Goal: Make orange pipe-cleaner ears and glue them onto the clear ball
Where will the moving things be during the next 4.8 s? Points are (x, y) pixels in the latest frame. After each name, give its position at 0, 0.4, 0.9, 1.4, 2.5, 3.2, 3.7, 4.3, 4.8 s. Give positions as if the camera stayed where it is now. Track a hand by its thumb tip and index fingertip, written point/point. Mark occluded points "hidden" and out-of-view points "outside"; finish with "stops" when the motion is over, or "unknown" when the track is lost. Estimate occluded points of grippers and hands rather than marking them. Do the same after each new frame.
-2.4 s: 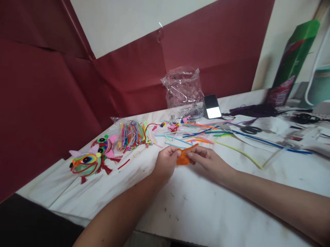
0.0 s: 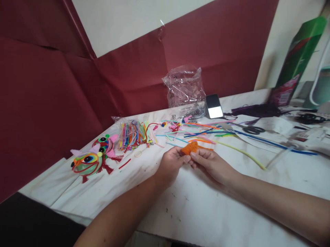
orange pipe-cleaner ear: (191, 148) (191, 149) (191, 149) (186, 146) (195, 154) (192, 157) (193, 160) (189, 149) (191, 162)
left hand: (192, 157)/(187, 156) (184, 151)/(184, 149) (181, 148)/(181, 146) (180, 148)/(180, 152) (192, 159)/(188, 159) (190, 158)/(189, 157) (187, 159)/(188, 160) (185, 151)/(184, 156) (191, 156)/(187, 157)
right hand: (191, 153)/(193, 163) (190, 153)/(189, 159) (190, 153)/(192, 160) (188, 157)/(191, 160) (191, 150)/(195, 155) (191, 150)/(193, 156) (191, 151)/(194, 160) (194, 144)/(191, 154) (190, 154)/(194, 160)

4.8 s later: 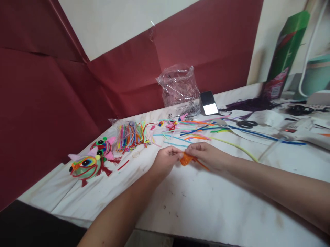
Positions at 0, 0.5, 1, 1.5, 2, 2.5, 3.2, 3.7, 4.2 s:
orange pipe-cleaner ear: (186, 159) (180, 146) (181, 155) (181, 154) (185, 158) (182, 158) (177, 156) (180, 158) (181, 154)
left hand: (185, 154)/(182, 155) (181, 148)/(176, 150) (182, 150)/(180, 153) (180, 149)/(179, 151) (184, 154)/(183, 154) (181, 153)/(181, 154) (176, 149)/(174, 150) (181, 150)/(181, 153) (179, 148)/(179, 154)
right hand: (184, 151)/(189, 157) (184, 151)/(185, 153) (186, 153)/(185, 156) (185, 153)/(187, 158) (185, 149)/(187, 154) (183, 152)/(183, 155) (182, 152)/(183, 155) (181, 155)/(187, 162) (182, 151)/(187, 157)

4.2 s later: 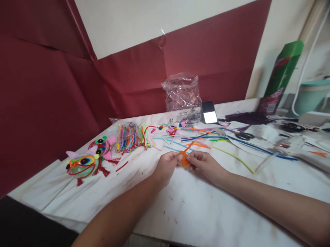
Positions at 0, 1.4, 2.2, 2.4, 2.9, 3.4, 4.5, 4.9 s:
orange pipe-cleaner ear: (184, 160) (185, 152) (184, 153) (187, 156) (187, 163) (187, 164) (190, 165) (190, 164)
left hand: (182, 154)/(181, 159) (180, 151)/(181, 157) (185, 161)/(182, 165) (187, 163)/(184, 166) (186, 157)/(184, 159) (186, 159)/(184, 160) (189, 164)/(189, 161) (187, 159)/(186, 161)
right hand: (185, 156)/(189, 163) (188, 155)/(192, 160) (186, 157)/(189, 163) (189, 153)/(192, 161) (187, 158)/(192, 166) (188, 157)/(191, 162) (189, 155)/(191, 160) (192, 154)/(191, 161)

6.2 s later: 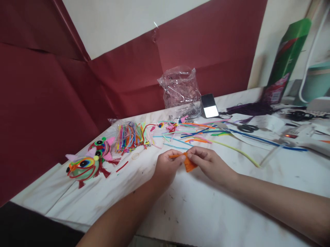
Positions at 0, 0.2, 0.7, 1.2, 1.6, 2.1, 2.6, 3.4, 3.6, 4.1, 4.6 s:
orange pipe-cleaner ear: (189, 163) (186, 160) (189, 159) (187, 163) (190, 162) (189, 165) (188, 155) (184, 152) (184, 152) (184, 153) (186, 155)
left hand: (184, 156)/(182, 157) (180, 154)/(179, 155) (178, 152)/(179, 157) (183, 156)/(182, 158) (182, 157)/(183, 155) (185, 157)/(183, 158) (187, 158)/(183, 159) (182, 154)/(179, 155) (183, 155)/(180, 156) (180, 152)/(180, 156) (185, 156)/(182, 156)
right hand: (187, 154)/(188, 161) (188, 151)/(187, 156) (188, 150)/(188, 157) (184, 156)/(186, 160) (187, 153)/(190, 158) (185, 157)/(188, 162) (190, 147)/(190, 154) (188, 149)/(189, 156) (187, 151)/(189, 157) stops

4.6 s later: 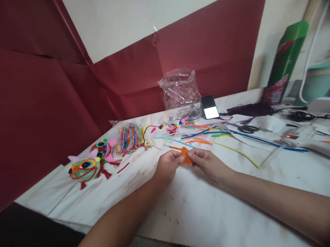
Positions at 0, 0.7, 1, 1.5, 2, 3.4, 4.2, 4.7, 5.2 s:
orange pipe-cleaner ear: (186, 156) (184, 154) (184, 153) (182, 155) (188, 161) (188, 164) (187, 165) (188, 161) (189, 166)
left hand: (185, 157)/(182, 157) (183, 154)/(180, 158) (176, 150)/(180, 156) (187, 157)/(182, 156) (186, 159)/(184, 162) (184, 158)/(185, 160) (184, 159)/(184, 160) stops
right hand: (186, 153)/(189, 161) (187, 153)/(189, 161) (186, 154)/(192, 161) (185, 164)/(179, 158) (188, 150)/(188, 154) (185, 157)/(187, 159) (185, 158)/(186, 160) (187, 152)/(188, 157) (185, 156)/(188, 161)

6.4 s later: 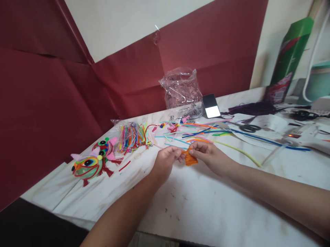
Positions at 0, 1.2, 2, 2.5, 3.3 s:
left hand: (181, 151)/(184, 153) (183, 156)/(186, 154) (184, 157)/(187, 157) (182, 155)/(185, 156) (184, 155)/(184, 157)
right hand: (189, 151)/(191, 154) (188, 153)/(191, 157) (188, 155)/(186, 160) (186, 155)/(186, 157) (187, 155)/(188, 157)

